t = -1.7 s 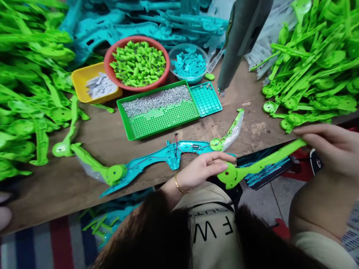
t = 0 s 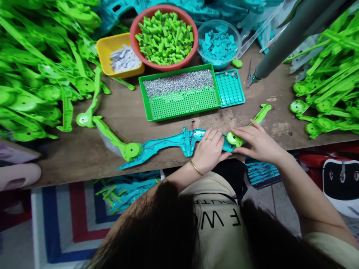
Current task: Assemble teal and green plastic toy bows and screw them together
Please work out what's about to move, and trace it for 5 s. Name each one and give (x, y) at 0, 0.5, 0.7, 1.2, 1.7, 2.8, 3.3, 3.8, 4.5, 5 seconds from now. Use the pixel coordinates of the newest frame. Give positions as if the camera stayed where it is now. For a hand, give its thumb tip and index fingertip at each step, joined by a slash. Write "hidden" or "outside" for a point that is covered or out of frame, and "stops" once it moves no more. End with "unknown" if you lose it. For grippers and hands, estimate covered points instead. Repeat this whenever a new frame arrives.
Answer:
green bow limb cover: (252, 126) (250, 128) (252, 125) (251, 126) (251, 126) (275, 122) (274, 126) (275, 124) (276, 135) (285, 142)
left hand: (232, 152)/(225, 138) (231, 151)/(225, 138) (231, 152)/(225, 138) (231, 152)/(226, 138) (237, 151)/(240, 143) (268, 133)/(260, 138) (269, 137)/(264, 138) (268, 137)/(263, 139) (253, 146)/(248, 143) (245, 150)/(239, 145)
right hand: (235, 150)/(231, 132) (234, 151)/(230, 132) (234, 150)/(230, 132) (235, 150)/(230, 131) (255, 123)/(256, 108) (264, 125)/(260, 123) (295, 107)/(279, 117) (286, 114)/(272, 120) (251, 143)/(255, 140) (247, 150)/(253, 142)

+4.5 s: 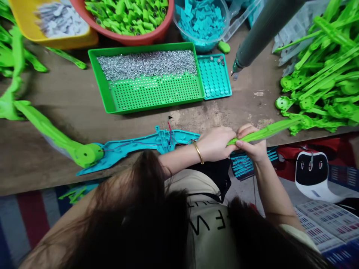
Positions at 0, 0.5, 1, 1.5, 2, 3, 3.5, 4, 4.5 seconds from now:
teal bow body with wiring and green limbs: (165, 140) (162, 139) (164, 137) (166, 135) (171, 141) (176, 139) stops
green bow limb cover: (261, 134) (270, 142) (276, 135) (253, 129) (242, 129) stops
clear plastic limb insert: hidden hidden (288, 137) (258, 140) (233, 144) stops
left hand: (238, 146)/(233, 142) (230, 150)/(223, 144) (235, 151)/(226, 145) (231, 147)/(222, 140) (155, 138)/(160, 137) (178, 143)/(184, 138) (177, 144)/(182, 139) (177, 143)/(179, 143) (178, 144)/(180, 144)
right hand: (235, 143)/(239, 139) (231, 150)/(238, 142) (221, 158)/(224, 148) (294, 101)/(278, 106) (216, 111)/(212, 107) (182, 135)/(179, 132) (178, 135)/(175, 131) (179, 136)/(178, 135) (179, 137)/(178, 134)

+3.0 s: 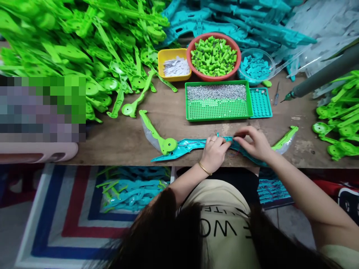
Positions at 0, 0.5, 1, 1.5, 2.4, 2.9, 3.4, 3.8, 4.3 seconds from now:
left hand: (228, 145)/(231, 143) (227, 146)/(229, 144) (227, 146)/(226, 147) (227, 147)/(225, 148) (230, 148)/(228, 148) (232, 151)/(229, 143) stops
right hand: (236, 139)/(233, 136) (230, 139)/(225, 136) (229, 140)/(226, 140) (229, 142)/(227, 139) (241, 159)/(239, 153) (232, 143)/(234, 147) (237, 145)/(237, 145) (235, 143)/(236, 143) (236, 142)/(235, 143)

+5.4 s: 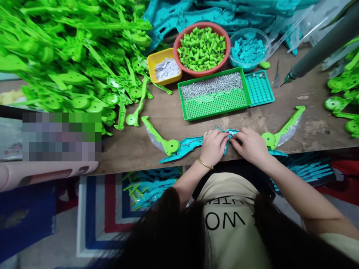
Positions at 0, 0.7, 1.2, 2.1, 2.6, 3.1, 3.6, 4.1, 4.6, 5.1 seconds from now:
left hand: (229, 138)/(229, 136) (232, 135)/(232, 134) (232, 134)/(232, 136) (231, 135)/(232, 137) (231, 135)/(231, 137) (238, 137)/(238, 135) (240, 141)/(239, 137) (243, 143)/(240, 143) (243, 144)/(239, 143) (243, 144)/(241, 138)
right hand: (231, 139)/(234, 140) (237, 134)/(236, 134) (237, 133)/(236, 134) (236, 133)/(236, 135) (239, 132)/(236, 131) (245, 134)/(243, 131) (248, 140)/(248, 135) (249, 152)/(244, 144) (251, 152)/(246, 144) (244, 133)/(241, 130)

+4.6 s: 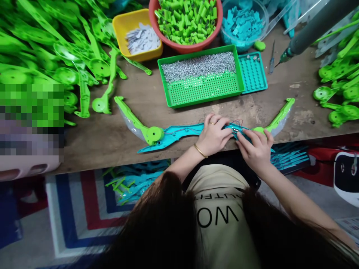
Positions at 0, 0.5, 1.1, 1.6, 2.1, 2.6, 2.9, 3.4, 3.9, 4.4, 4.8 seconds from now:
left hand: (234, 135)/(230, 134) (234, 135)/(231, 129) (234, 134)/(231, 129) (234, 134)/(230, 128) (233, 133)/(233, 126) stops
right hand: (241, 143)/(236, 135) (235, 123)/(232, 120) (245, 129)/(244, 130) (244, 135)/(243, 135) (241, 147)/(244, 135) (245, 140)/(247, 134) (242, 128)/(243, 128) (244, 132)/(244, 133) (243, 140)/(243, 133) (241, 139)/(240, 131) (240, 139)/(238, 131)

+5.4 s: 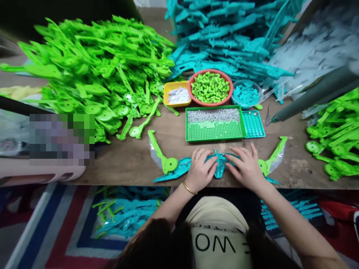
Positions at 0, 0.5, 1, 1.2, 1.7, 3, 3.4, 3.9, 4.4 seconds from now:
teal bow cover shell: hidden hidden (353, 16) (164, 72) (127, 121) (139, 113) (136, 105) (130, 174) (179, 215)
small green spring peg: hidden hidden hidden hidden hidden (199, 151) (198, 151) (210, 172) (214, 239)
left hand: (216, 163)/(218, 159) (184, 168)/(188, 164) (199, 144)/(204, 143) (187, 125)/(195, 112) (143, 126)/(153, 123) (168, 130)/(173, 127) (167, 127)/(174, 122) (13, 149)/(70, 127) (146, 161)/(158, 160)
right hand: (229, 162)/(226, 155) (250, 66)/(257, 62) (260, 31)/(262, 40) (206, 127)/(200, 117) (218, 92)/(218, 90) (197, 154)/(198, 150) (197, 149)/(197, 146) (205, 167)/(209, 174) (196, 96)/(206, 98)

